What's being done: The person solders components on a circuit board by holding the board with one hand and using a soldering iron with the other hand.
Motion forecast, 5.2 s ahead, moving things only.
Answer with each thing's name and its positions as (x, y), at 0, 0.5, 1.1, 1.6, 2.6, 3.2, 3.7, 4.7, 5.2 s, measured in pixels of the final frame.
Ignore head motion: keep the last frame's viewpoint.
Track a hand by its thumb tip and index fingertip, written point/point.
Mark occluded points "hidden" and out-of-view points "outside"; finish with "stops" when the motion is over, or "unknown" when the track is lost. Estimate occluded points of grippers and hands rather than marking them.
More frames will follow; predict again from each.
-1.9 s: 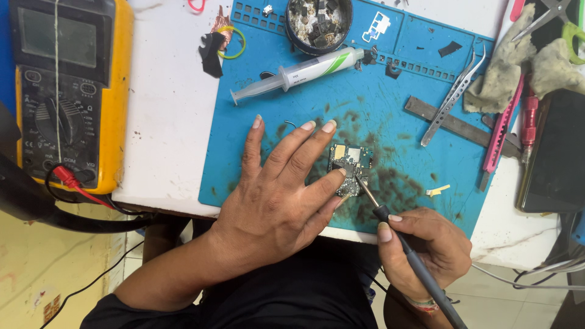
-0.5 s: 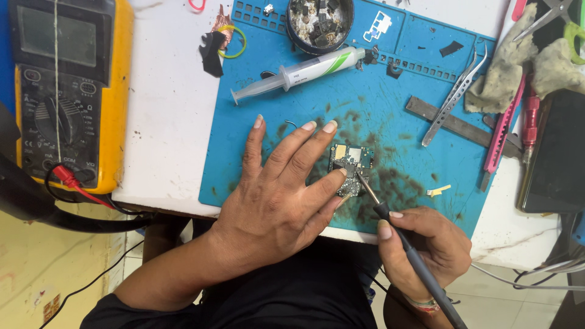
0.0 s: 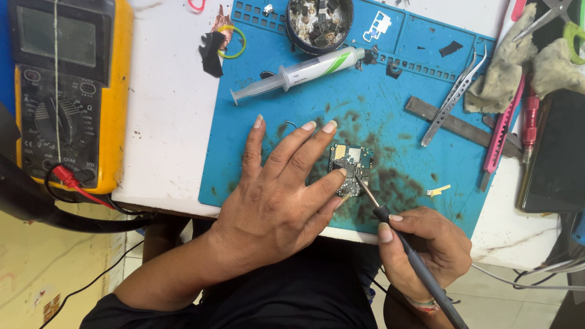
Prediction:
small green circuit board: (350, 169) (351, 169) (350, 170) (348, 156) (351, 164) stops
soldering iron with dark grey handle: (409, 253) (409, 252) (410, 254) (427, 241) (415, 245) (413, 249) stops
left hand: (342, 204)/(337, 176) (341, 205)/(337, 175) (343, 206)/(337, 177) (344, 193)/(319, 147) (342, 203)/(337, 186) (335, 205)/(328, 194) stops
right hand: (389, 221)/(398, 215) (389, 222)/(398, 216) (389, 221)/(398, 216) (402, 208)/(416, 206) (385, 215)/(398, 211) (386, 221)/(399, 218) stops

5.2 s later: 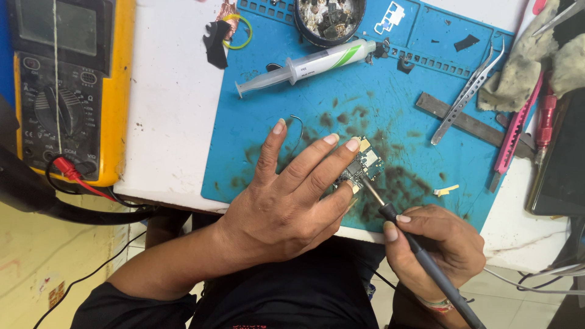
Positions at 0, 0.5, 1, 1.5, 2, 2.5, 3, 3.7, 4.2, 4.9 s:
small green circuit board: (358, 164) (358, 163) (356, 165) (352, 166) (354, 169) (357, 174) (357, 175) (357, 174) (356, 175) (356, 182)
soldering iron with dark grey handle: (419, 252) (417, 252) (433, 250) (431, 253) (417, 257) (414, 257) (412, 257) (410, 257) (410, 256) (422, 258)
left hand: (342, 204)/(337, 192) (345, 205)/(340, 192) (351, 209)/(327, 163) (331, 195)/(349, 155) (343, 208)/(331, 153) (344, 216)/(337, 161) (343, 215)/(336, 160) (344, 214)/(337, 160) (344, 216)/(338, 160) (327, 212)/(352, 163)
right hand: (394, 221)/(407, 218) (391, 222)/(405, 219) (408, 220)/(425, 213) (404, 221)/(421, 212) (387, 225)/(404, 219) (384, 225)/(398, 220) (383, 225)/(396, 219) (382, 225)/(396, 218) (382, 225)/(394, 218) (391, 226)/(404, 222)

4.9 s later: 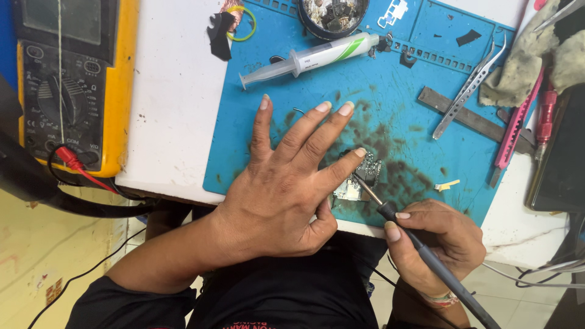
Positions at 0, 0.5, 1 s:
left hand: (330, 205)/(355, 156) (342, 210)/(337, 165) (342, 210)/(337, 168)

